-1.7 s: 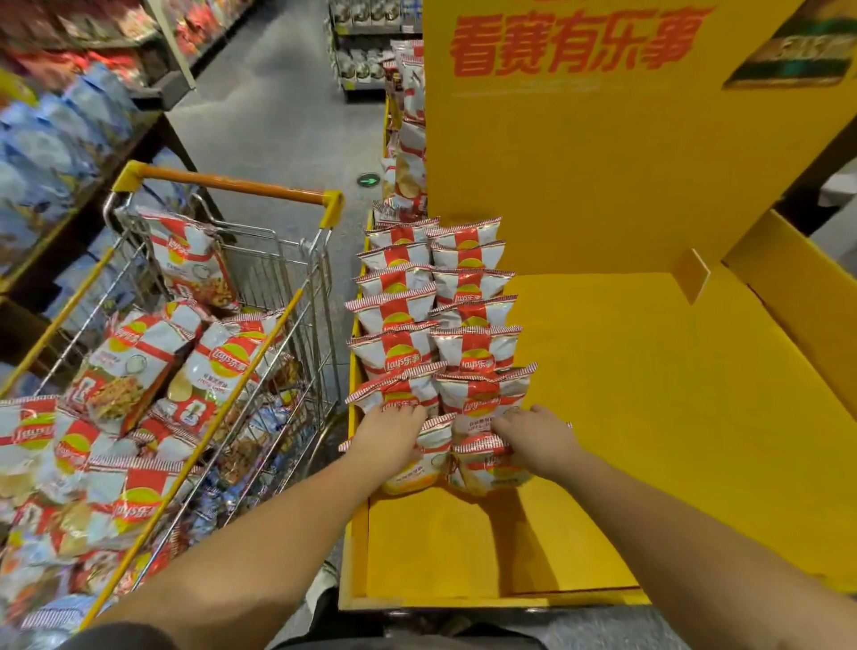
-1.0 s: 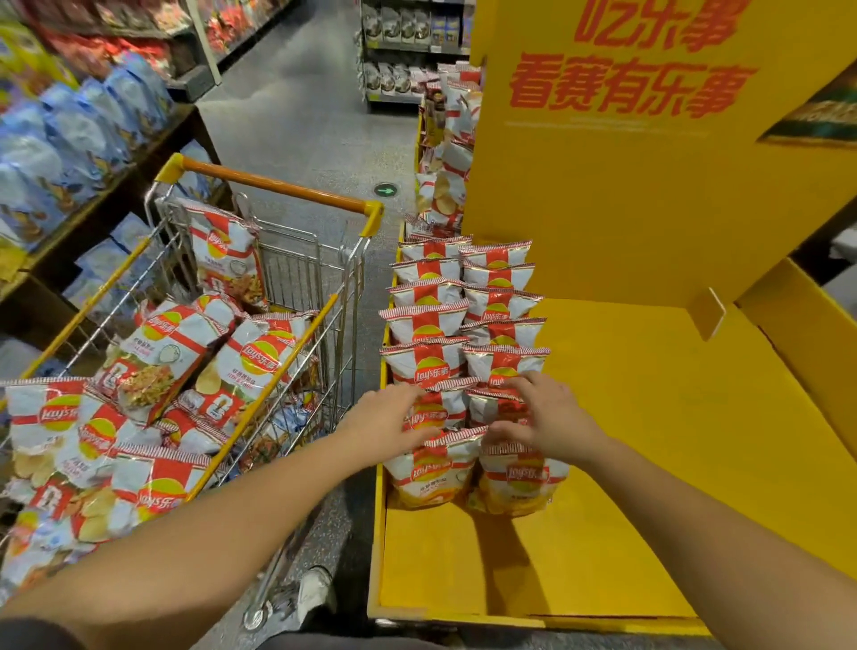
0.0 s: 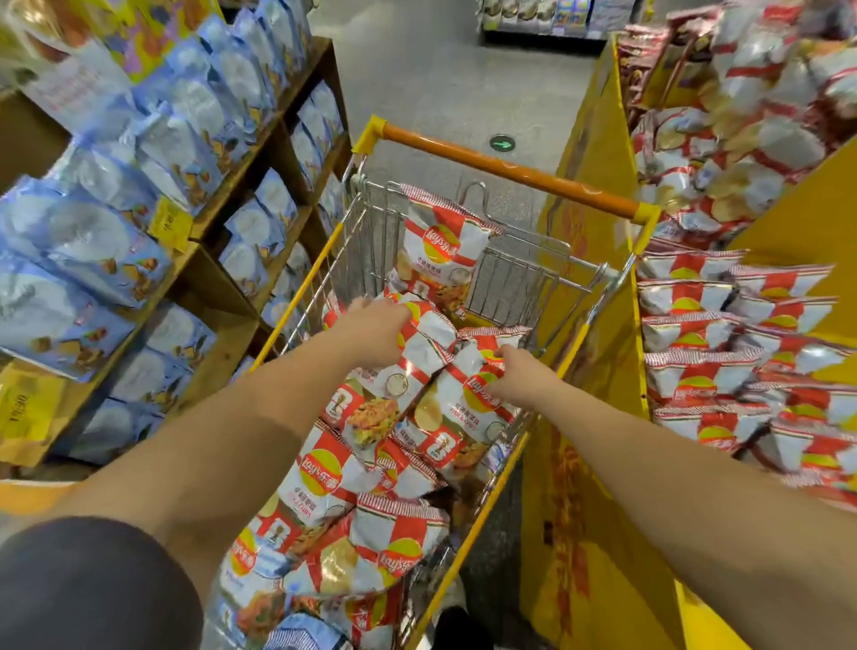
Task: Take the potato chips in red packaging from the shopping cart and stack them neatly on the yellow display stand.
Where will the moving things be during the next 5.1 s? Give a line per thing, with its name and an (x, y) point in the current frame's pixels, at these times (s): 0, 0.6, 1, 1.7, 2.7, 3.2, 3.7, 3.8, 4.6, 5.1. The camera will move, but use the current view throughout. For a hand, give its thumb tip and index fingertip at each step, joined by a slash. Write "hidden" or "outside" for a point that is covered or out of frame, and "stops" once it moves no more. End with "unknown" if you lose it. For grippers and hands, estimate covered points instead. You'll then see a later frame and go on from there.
red and white chip bag: (382, 386) (356, 401) (369, 391) outside (701, 623) (707, 630) (737, 615) stops
red and white chip bag: (459, 409) (446, 417) (472, 405) outside outside outside outside stops
red and white chip bag: (321, 482) (321, 482) (321, 482) (321, 482) (321, 482) (321, 482) (321, 482) (321, 482) (327, 500) (314, 537)
red and white chip bag: (379, 547) (379, 547) (379, 547) (379, 547) (379, 547) (379, 547) (379, 547) (379, 547) (346, 576) (320, 617)
left hand: (387, 346)/(400, 332) (365, 370)/(378, 344) (382, 377)/(363, 341) outside outside/(773, 627) outside/(786, 602) (623, 561)/(598, 536) (511, 537)/(502, 528) (336, 491)/(350, 423) (303, 532)/(330, 471)
right hand: (484, 386)/(495, 347) (455, 424)/(463, 379) (491, 417)/(488, 360) outside outside outside (671, 572)/(655, 534) (561, 557)/(554, 537) (378, 590)/(375, 505) (353, 629)/(347, 565)

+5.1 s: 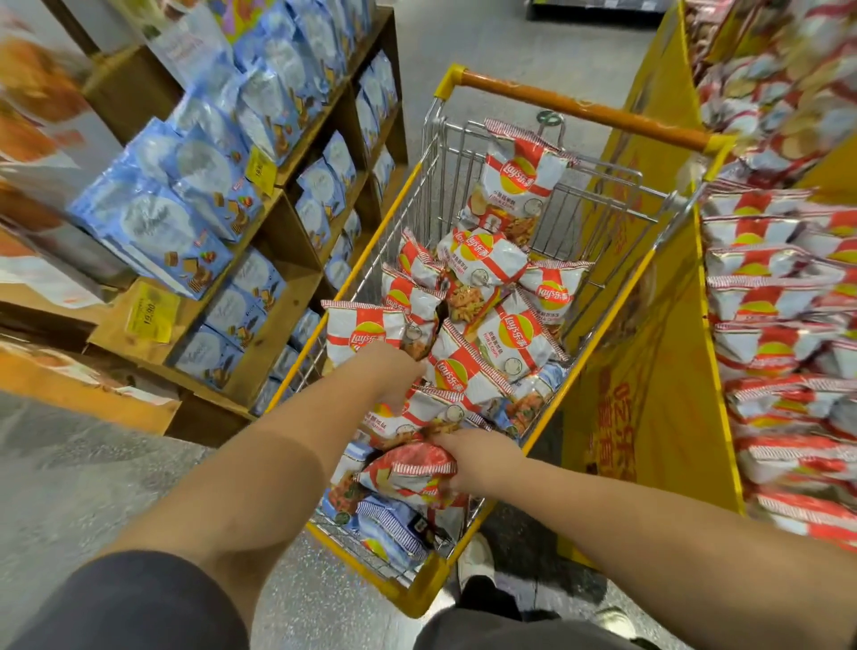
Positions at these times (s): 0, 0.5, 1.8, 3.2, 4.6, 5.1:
red and white chip bag: (406, 415) (534, 313) outside outside hidden hidden
red and white chip bag: (412, 476) (651, 361) outside outside hidden hidden
red and white chip bag: (362, 332) (362, 332) (362, 332) (362, 332) (389, 366) (609, 199)
red and white chip bag: (462, 373) (462, 373) (462, 373) (462, 373) (467, 374) (782, 222)
left hand: (399, 408)/(416, 367) (548, 300)/(509, 247) outside outside/(829, 422) (388, 356)/(380, 343) (629, 200)/(603, 153)
right hand: (442, 485)/(432, 441) (674, 354)/(657, 295) outside outside (478, 371)/(485, 360) (814, 225)/(816, 221)

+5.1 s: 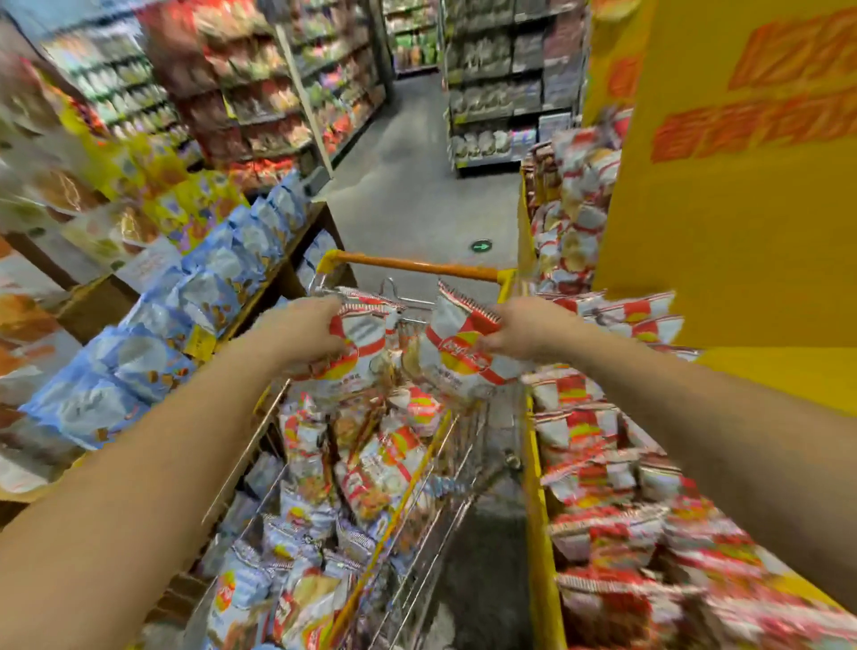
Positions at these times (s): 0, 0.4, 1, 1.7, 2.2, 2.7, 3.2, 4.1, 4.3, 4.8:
red and white chip bag: (351, 348) (524, 261) (560, 268) (565, 277) (570, 282) (562, 272) stops
red and white chip bag: (462, 346) (654, 249) (655, 263) (639, 273) (633, 265) (649, 254) stops
red and white chip bag: (305, 442) (305, 442) (305, 442) (305, 442) (305, 442) (305, 442) (305, 442) (307, 460) (307, 463) (301, 437)
red and white chip bag: (360, 400) (360, 400) (360, 400) (360, 400) (360, 400) (360, 400) (360, 400) (357, 400) (360, 414) (395, 395)
left hand: (355, 349)/(333, 322) (527, 257)/(506, 230) (571, 261)/(568, 237) (577, 258)/(568, 238) (585, 254)/(574, 224) (536, 309)/(524, 298) (375, 422)/(376, 426) (282, 429)/(298, 412) (288, 433)/(297, 428) (310, 419)/(304, 404)
right hand: (472, 347)/(491, 340) (677, 240)/(698, 240) (680, 246)/(686, 243) (652, 253)/(654, 247) (643, 249)/(664, 250) (600, 298)/(593, 295) (426, 412)/(433, 426) (356, 384)/(389, 382) (371, 404)/(390, 403) (405, 393)/(402, 393)

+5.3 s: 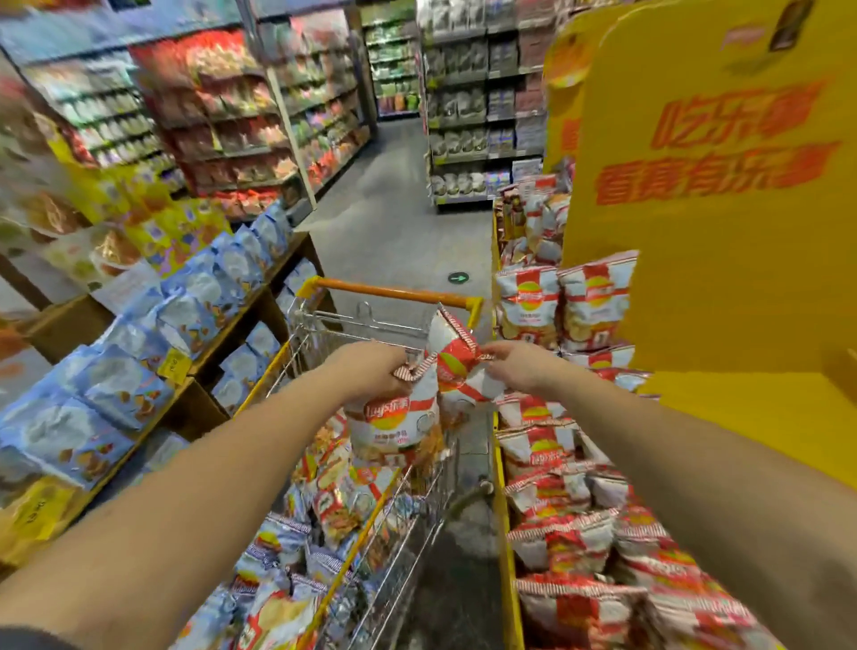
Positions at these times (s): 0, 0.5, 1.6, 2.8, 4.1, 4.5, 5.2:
red and white chip bag: (398, 415) (505, 325) (533, 325) (521, 291) stops
red and white chip bag: (462, 369) (620, 326) (591, 318) (601, 300) stops
red and white chip bag: (288, 419) (288, 419) (288, 419) (288, 419) (293, 448) (294, 428) (425, 319)
red and white chip bag: (351, 493) (351, 493) (351, 493) (351, 493) (339, 477) (333, 446) (511, 370)
left hand: (410, 386)/(398, 367) (526, 298)/(502, 285) (549, 298)/(531, 287) (444, 398)/(441, 400) (279, 416)/(288, 414) (280, 412)/(284, 398) (411, 301)/(398, 295)
right hand: (488, 363)/(477, 350) (657, 289)/(640, 283) (615, 293)/(616, 290) (468, 384)/(467, 401) (347, 478)/(378, 459) (345, 457)/(361, 451) (527, 364)/(533, 344)

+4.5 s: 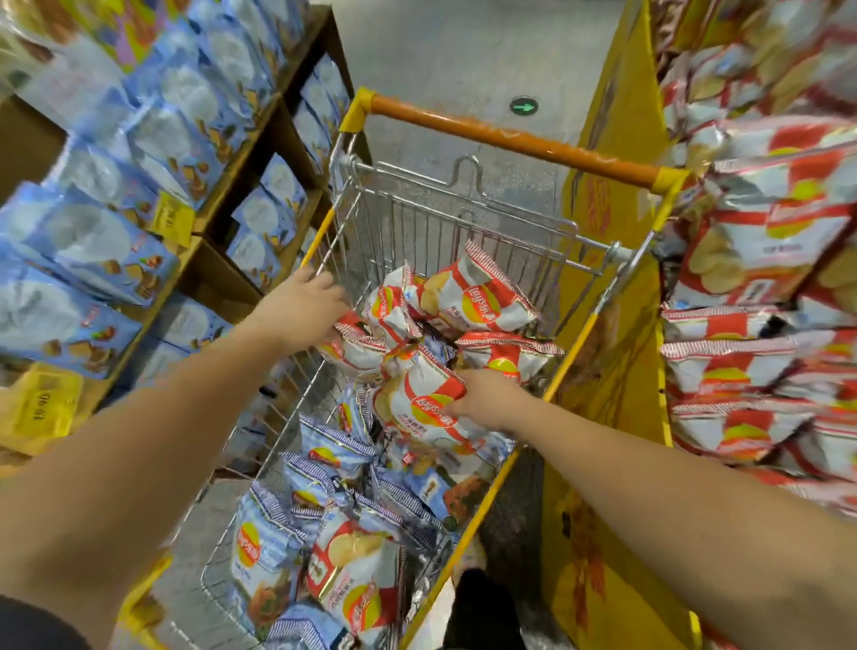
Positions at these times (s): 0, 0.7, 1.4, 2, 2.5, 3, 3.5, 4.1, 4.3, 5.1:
red and white chip bag: (355, 346) (801, 288) outside (776, 288) (752, 279) (802, 279) (771, 271) stops
red and white chip bag: (426, 399) outside outside outside outside outside outside outside outside outside
red and white chip bag: (505, 359) (505, 359) (505, 359) (505, 359) (505, 359) (505, 359) (505, 359) (505, 359) (505, 359) (481, 373)
left hand: (339, 331)/(341, 307) (815, 242)/(739, 208) outside (856, 250)/(850, 215) (823, 231)/(814, 201) outside (797, 382)/(757, 340) (645, 327)/(634, 315) (503, 294)/(505, 292) (380, 322)/(399, 310)
right hand: (438, 409)/(455, 396) outside outside outside outside outside outside outside (625, 311)/(621, 314) (512, 373)/(498, 329)

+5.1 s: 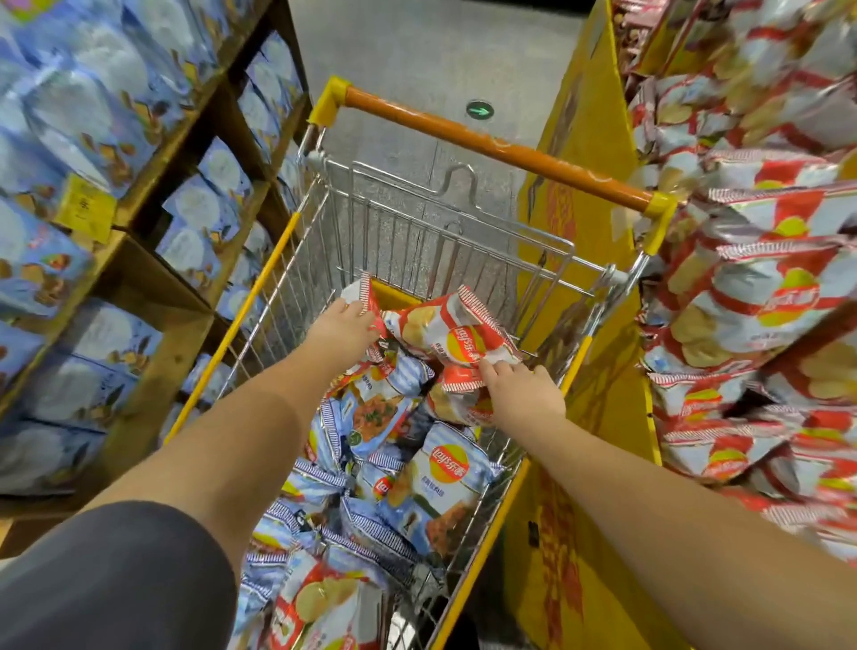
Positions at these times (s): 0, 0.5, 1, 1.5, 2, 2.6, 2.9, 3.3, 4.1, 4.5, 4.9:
red and white chip bag: (359, 322) (320, 359) (475, 315) outside outside (781, 380) (794, 389) outside (839, 424) hidden hidden
red and white chip bag: (465, 395) (467, 412) (798, 403) outside outside outside outside outside outside hidden hidden
red and white chip bag: (453, 331) (453, 331) (453, 331) (453, 331) (453, 331) (453, 331) (453, 331) (453, 331) (453, 331) (437, 336) (428, 348)
red and white chip bag: (325, 610) (325, 610) (325, 610) (325, 610) (325, 610) (325, 610) (325, 610) (325, 610) (325, 610) (345, 641) (339, 637)
left hand: (353, 340)/(372, 325) (314, 335)/(312, 323) (527, 273)/(448, 239) outside outside outside outside outside (385, 495)/(386, 502) (335, 596)/(334, 561) (350, 625)/(390, 573)
right hand: (499, 397)/(484, 349) (500, 390)/(484, 378) (840, 316)/(784, 289) outside outside outside outside outside (515, 456)/(512, 445) (457, 365)/(483, 341) (437, 366)/(464, 327)

